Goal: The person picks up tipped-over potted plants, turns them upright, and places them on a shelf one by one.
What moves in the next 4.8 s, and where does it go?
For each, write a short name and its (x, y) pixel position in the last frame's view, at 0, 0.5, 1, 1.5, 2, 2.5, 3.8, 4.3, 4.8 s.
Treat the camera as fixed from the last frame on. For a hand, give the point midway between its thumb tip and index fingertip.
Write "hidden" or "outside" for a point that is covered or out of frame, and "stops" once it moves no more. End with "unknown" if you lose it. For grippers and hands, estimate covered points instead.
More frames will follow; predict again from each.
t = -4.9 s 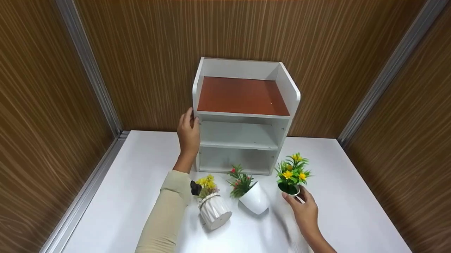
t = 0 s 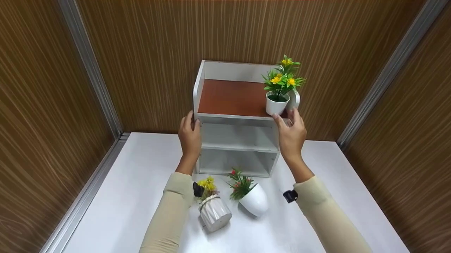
pink-flowered plant in rounded white pot: (249, 195) (249, 195) (249, 195) (249, 195) (250, 194) (250, 193) (256, 188) stops
right hand: (286, 110) (290, 129) (281, 156) (270, 179) (263, 192) (262, 195) (268, 195) stops

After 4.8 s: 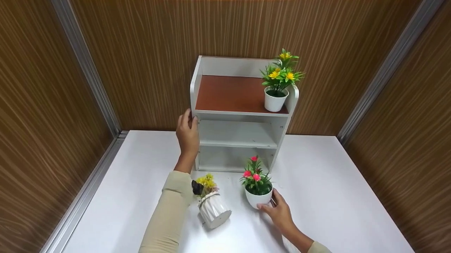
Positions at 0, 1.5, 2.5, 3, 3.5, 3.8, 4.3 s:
pink-flowered plant in rounded white pot: (258, 186) (259, 189) (259, 189) (258, 187) (260, 172) (262, 160) (261, 142)
right hand: (268, 194) (270, 194) (268, 191) (267, 189) (271, 175) (271, 164) (273, 145)

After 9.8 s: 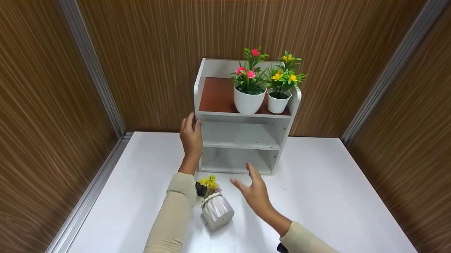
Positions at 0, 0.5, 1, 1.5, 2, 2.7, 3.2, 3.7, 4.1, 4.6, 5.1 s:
daisy plant in ribbed white pot: (215, 204) (215, 204) (215, 202) (216, 202) (220, 194) (224, 188) (224, 192) (227, 197) (230, 200) stops
right hand: (243, 169) (230, 191) (224, 202) (224, 203) (229, 196) (232, 191) (235, 198) (240, 202) (241, 206) (237, 208) (237, 207)

